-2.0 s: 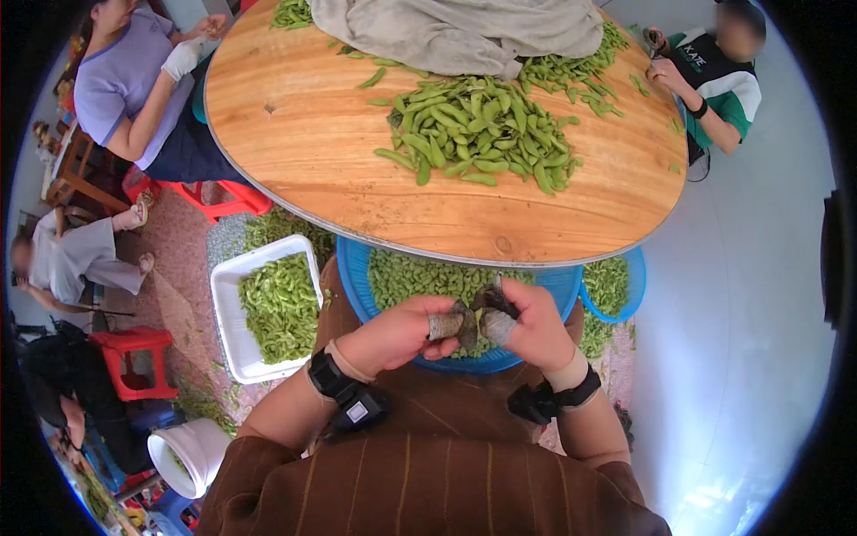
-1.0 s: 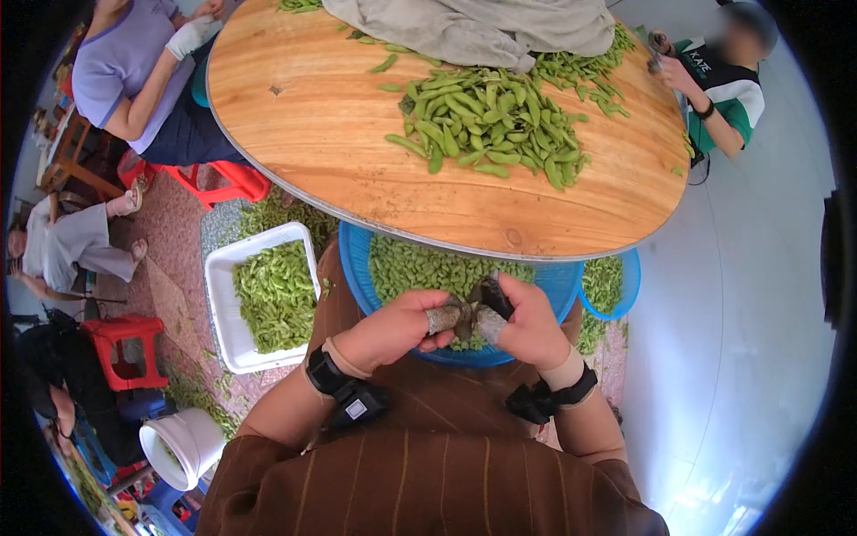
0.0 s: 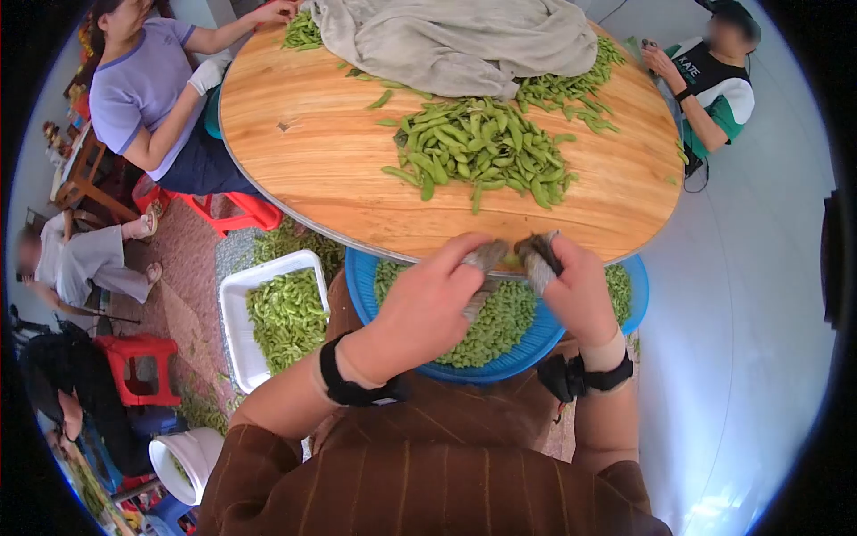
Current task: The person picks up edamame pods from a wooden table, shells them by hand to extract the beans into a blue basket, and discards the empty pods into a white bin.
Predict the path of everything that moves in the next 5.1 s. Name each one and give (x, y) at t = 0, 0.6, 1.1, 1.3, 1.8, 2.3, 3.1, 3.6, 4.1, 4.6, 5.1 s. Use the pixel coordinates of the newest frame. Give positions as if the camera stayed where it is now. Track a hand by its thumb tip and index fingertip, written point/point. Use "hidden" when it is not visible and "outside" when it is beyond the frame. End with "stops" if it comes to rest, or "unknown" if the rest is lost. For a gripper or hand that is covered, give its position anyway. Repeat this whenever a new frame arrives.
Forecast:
green edamame pod: (510, 259) (508, 281) (505, 316) (491, 308) (491, 314) (486, 332) hidden hidden hidden hidden hidden
green edamame pod: hidden hidden hidden hidden hidden hidden (539, 192) (491, 287) (484, 302) (475, 318) (485, 320)
small black shelling tool: (542, 251) (536, 305) (543, 361) (519, 335) (515, 321) (511, 326) (542, 187) (530, 287) (511, 313) (500, 329) (528, 323)
left hand: (472, 289)/(487, 264) (478, 307)/(497, 304) (487, 332)/(490, 336) (475, 315)/(477, 315) (467, 331)/(472, 335) (475, 344)/(471, 342) (371, 322)/(358, 315) (475, 305)/(495, 303) (468, 312)/(474, 302) (456, 334)/(456, 322) (473, 332)/(476, 347)
right hand: (530, 262)/(536, 256) (529, 319)/(520, 314) (534, 335)/(521, 332) (508, 328)/(499, 327) (502, 330)/(501, 322) (502, 339)/(512, 331) (541, 204)/(550, 192) (509, 301)/(502, 284) (506, 330)/(498, 317) (494, 336)/(482, 330) (507, 336)/(501, 321)

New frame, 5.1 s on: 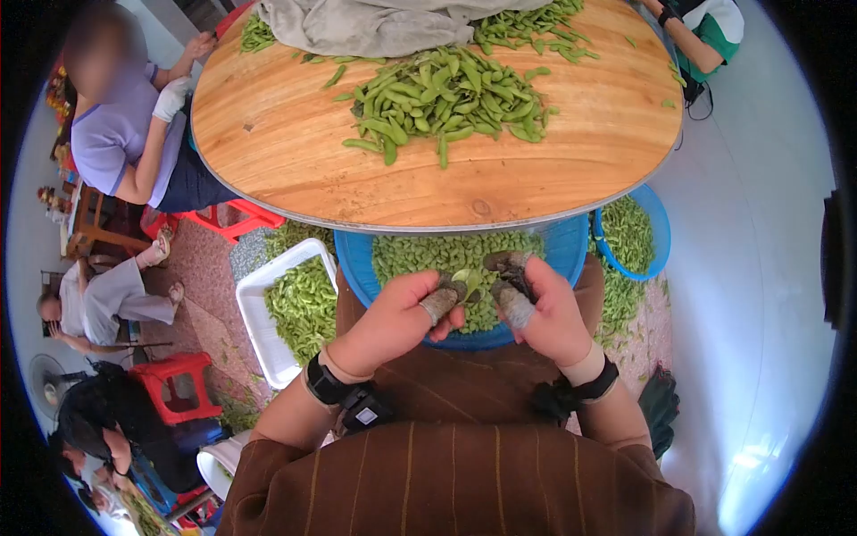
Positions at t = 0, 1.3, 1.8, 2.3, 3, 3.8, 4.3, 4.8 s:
green edamame pod: (467, 281) (367, 292) hidden hidden hidden hidden hidden hidden
green edamame pod: (443, 151) (443, 151) (460, 150) (488, 186) (489, 251) (464, 286) (458, 312) (459, 312)
small black shelling tool: (516, 279) (480, 237) (503, 157) (536, 178) (531, 293) (513, 277) (484, 279) (474, 286)
left hand: (456, 297)/(461, 313) (361, 314)/(361, 319) (354, 292)/(354, 279) (457, 210)/(473, 193) (472, 274)/(476, 264) (453, 295)/(457, 305) (439, 332)/(448, 332) (432, 325)/(436, 334)
right hand: (492, 296)/(485, 280) (476, 261)/(480, 245) (492, 170)/(486, 151) (511, 185)/(506, 167) (511, 271)/(484, 244) (491, 294)/(489, 277) (470, 313)/(474, 307) (474, 310)/(478, 291)

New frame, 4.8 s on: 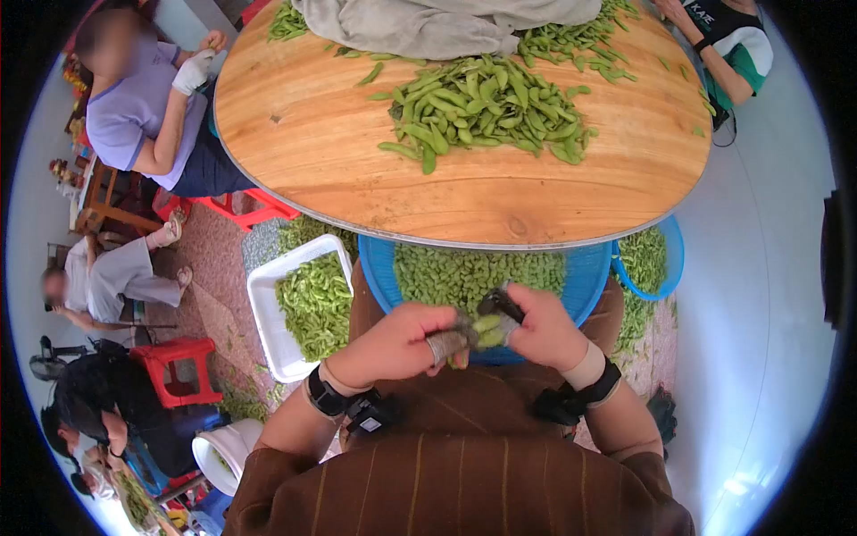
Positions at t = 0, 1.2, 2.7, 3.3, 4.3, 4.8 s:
green edamame pod: (486, 330) (470, 315) (501, 314) (502, 312) (492, 323) (477, 273)
small black shelling tool: (502, 304) (513, 313) (544, 357) (549, 359) (508, 312) (531, 315)
left hand: (461, 343)/(464, 352) (447, 281)/(465, 290) (495, 336)/(494, 320) (485, 311)/(488, 322) (462, 315)/(480, 312) (463, 288)/(477, 282)
right hand: (501, 328)/(506, 309) (488, 335)/(488, 323) (523, 319)/(507, 312) (531, 321)/(515, 319) (508, 325)/(515, 312) (505, 328)/(509, 301)

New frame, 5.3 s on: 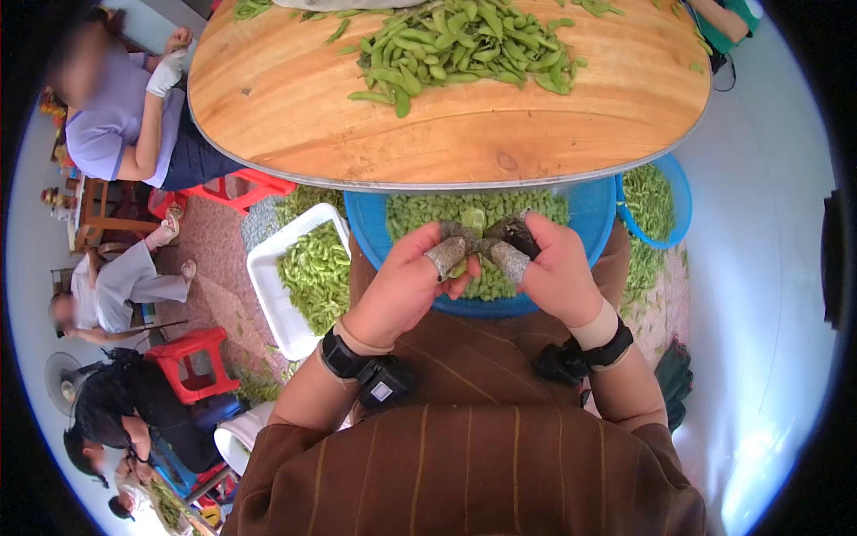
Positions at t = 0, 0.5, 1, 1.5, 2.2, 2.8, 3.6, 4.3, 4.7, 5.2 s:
green edamame pod: (473, 224) (470, 222) (467, 235) (498, 231) (466, 216) (464, 253) (479, 261) (497, 256) (502, 266) (478, 287)
small black shelling tool: (520, 239) (515, 248) (517, 270) (518, 248) (536, 230) (536, 251) (521, 264) (537, 311) (554, 316) (531, 271)
left hand: (466, 250)/(476, 247) (474, 250)/(482, 249) (457, 246)/(486, 251) (480, 251)/(472, 243) (454, 236)/(473, 237) (488, 278)/(498, 261) (481, 276)/(489, 269) (464, 273)/(467, 265) (480, 245)/(495, 271) (477, 302)/(482, 305)
right hand: (498, 254)/(503, 244) (513, 264)/(497, 246) (516, 280)/(496, 254) (517, 264)/(498, 249) (525, 229)/(537, 216) (518, 262)/(524, 267) (524, 285)/(501, 259) (520, 270)/(505, 266) (533, 281)/(518, 280) (517, 297)/(520, 271)

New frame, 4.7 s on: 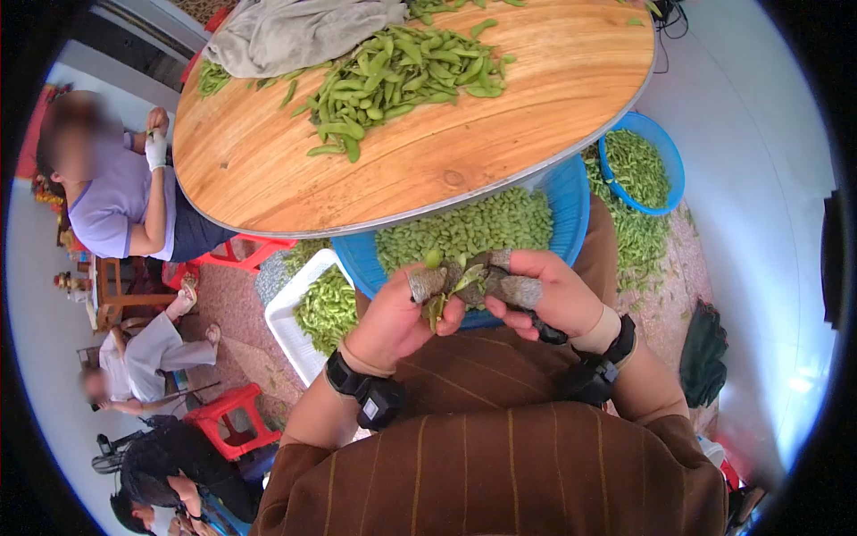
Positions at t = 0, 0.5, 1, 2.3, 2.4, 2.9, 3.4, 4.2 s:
green edamame pod: (466, 279) (453, 303) (444, 263) (439, 259) (440, 260) (329, 313) hidden hidden
small black shelling tool: (528, 315) (500, 277) (497, 242) (481, 262) (484, 258) (508, 227) (454, 252) (434, 268)
left hand: (442, 264)/(462, 285) (455, 317)/(461, 319) (436, 285)/(451, 282) (437, 275)/(431, 241) (440, 277)/(437, 242) (333, 334)/(326, 314) (441, 434)/(449, 396) (371, 330)/(381, 321)
right hand: (498, 287)/(484, 288) (492, 305)/(490, 280) (490, 257)/(486, 241) (468, 270)/(477, 264) (465, 280)/(470, 280) (496, 238)/(495, 245) (451, 264)/(458, 254) (449, 271)/(442, 260)

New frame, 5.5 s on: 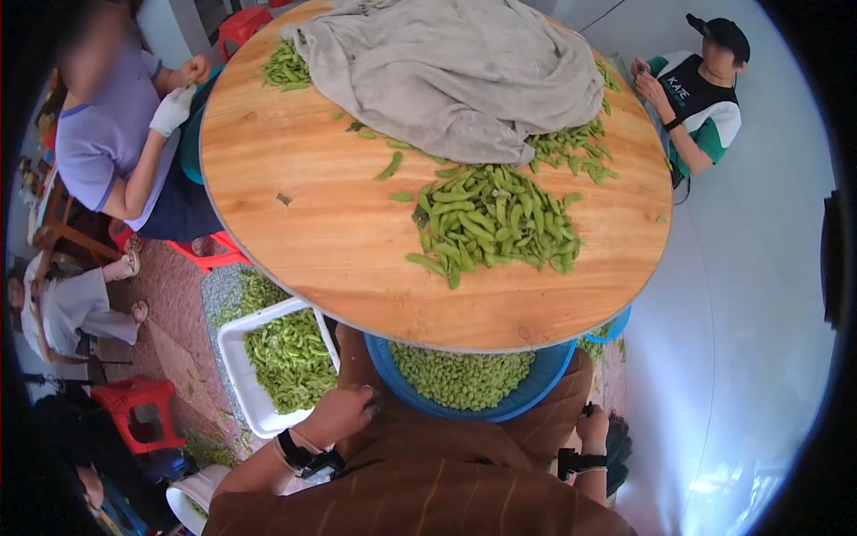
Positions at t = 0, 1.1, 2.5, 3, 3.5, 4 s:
green edamame pod: (390, 166) (399, 166) (494, 275) (537, 361) (535, 380) (539, 365)
small black shelling tool: (588, 409) (580, 386) (587, 381) (560, 385) (555, 384) (564, 381)
left hand: (368, 410)/(366, 401) (394, 171)/(396, 156) (491, 291)/(505, 260) (525, 383)/(534, 352) (502, 390)/(523, 373) (511, 383)/(527, 353)
right hand: (584, 415)/(586, 411) (577, 393)/(579, 383) (578, 387)/(584, 369) (558, 402)/(553, 388) (549, 401)/(543, 384) (560, 397)/(550, 379)

